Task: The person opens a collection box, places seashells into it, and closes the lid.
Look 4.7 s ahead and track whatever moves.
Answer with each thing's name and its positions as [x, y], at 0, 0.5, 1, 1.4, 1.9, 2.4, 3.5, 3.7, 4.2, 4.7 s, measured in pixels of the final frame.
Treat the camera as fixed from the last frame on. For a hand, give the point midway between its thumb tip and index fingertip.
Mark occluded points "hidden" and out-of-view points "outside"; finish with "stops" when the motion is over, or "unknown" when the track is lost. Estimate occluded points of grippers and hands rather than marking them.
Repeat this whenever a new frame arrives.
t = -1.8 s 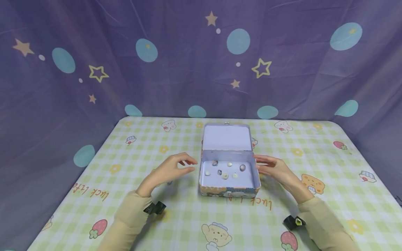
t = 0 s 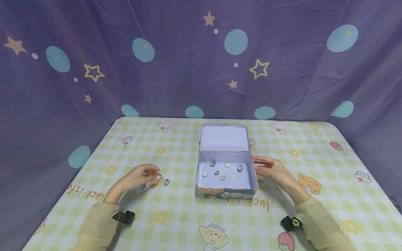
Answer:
small white seashell: [157, 177] [157, 177] [158, 177] [158, 178] [158, 178] [159, 178] [168, 171] [171, 168] [178, 161] [186, 157]
left hand: [154, 174] [155, 176] [156, 177] [155, 178] [155, 178] [155, 179] [164, 170] [167, 167] [175, 159] [183, 155]

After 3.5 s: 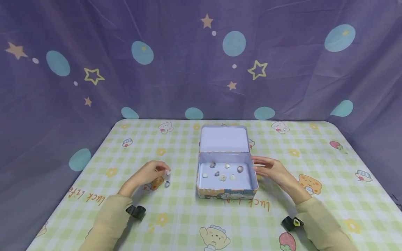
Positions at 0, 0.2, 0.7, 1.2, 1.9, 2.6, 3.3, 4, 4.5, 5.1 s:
small white seashell: [168, 172] [171, 170] [178, 162] [186, 158] [202, 160] [213, 168] [215, 187] stops
left hand: [164, 172] [167, 168] [175, 160] [183, 157] [198, 159] [210, 167] [208, 169] [190, 169] [178, 176] [167, 180]

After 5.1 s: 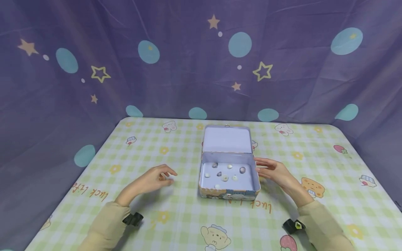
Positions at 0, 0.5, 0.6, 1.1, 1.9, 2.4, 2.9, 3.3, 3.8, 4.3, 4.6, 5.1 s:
round gray-purple seashell: [170, 182] [170, 182] [170, 182] [170, 182] [169, 182] [170, 182] [170, 183] [171, 182] [174, 180] [179, 171] [182, 168] [191, 164]
left hand: [170, 178] [168, 180] [167, 180] [168, 182] [168, 183] [168, 183] [167, 183] [168, 183] [170, 181] [176, 174] [180, 170] [189, 166]

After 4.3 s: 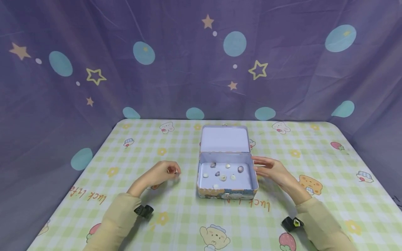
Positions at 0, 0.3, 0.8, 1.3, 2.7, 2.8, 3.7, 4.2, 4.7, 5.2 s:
round gray-purple seashell: [177, 172] [180, 169] [188, 164] [198, 164] [211, 171] stops
left hand: [174, 175] [178, 171] [186, 167] [196, 165] [209, 171] [210, 169] [199, 136] [196, 130] [196, 132] [197, 133]
right hand: [248, 162] [248, 163] [248, 163] [248, 162] [248, 163] [248, 162] [250, 138] [251, 132] [246, 135] [246, 134]

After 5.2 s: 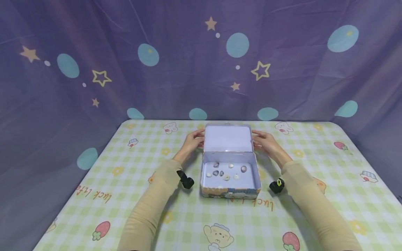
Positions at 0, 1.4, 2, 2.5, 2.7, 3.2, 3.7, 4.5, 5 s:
hinged cartoon tin box: [229, 163] [230, 160] [231, 163] [231, 167] [231, 169] [231, 173] stops
left hand: [200, 133] [198, 129] [197, 133] [196, 141] [196, 145] [198, 153] [198, 159] [198, 171] [199, 179]
right hand: [249, 134] [252, 130] [255, 133] [256, 140] [255, 145] [252, 152] [245, 163] [227, 175] [228, 188]

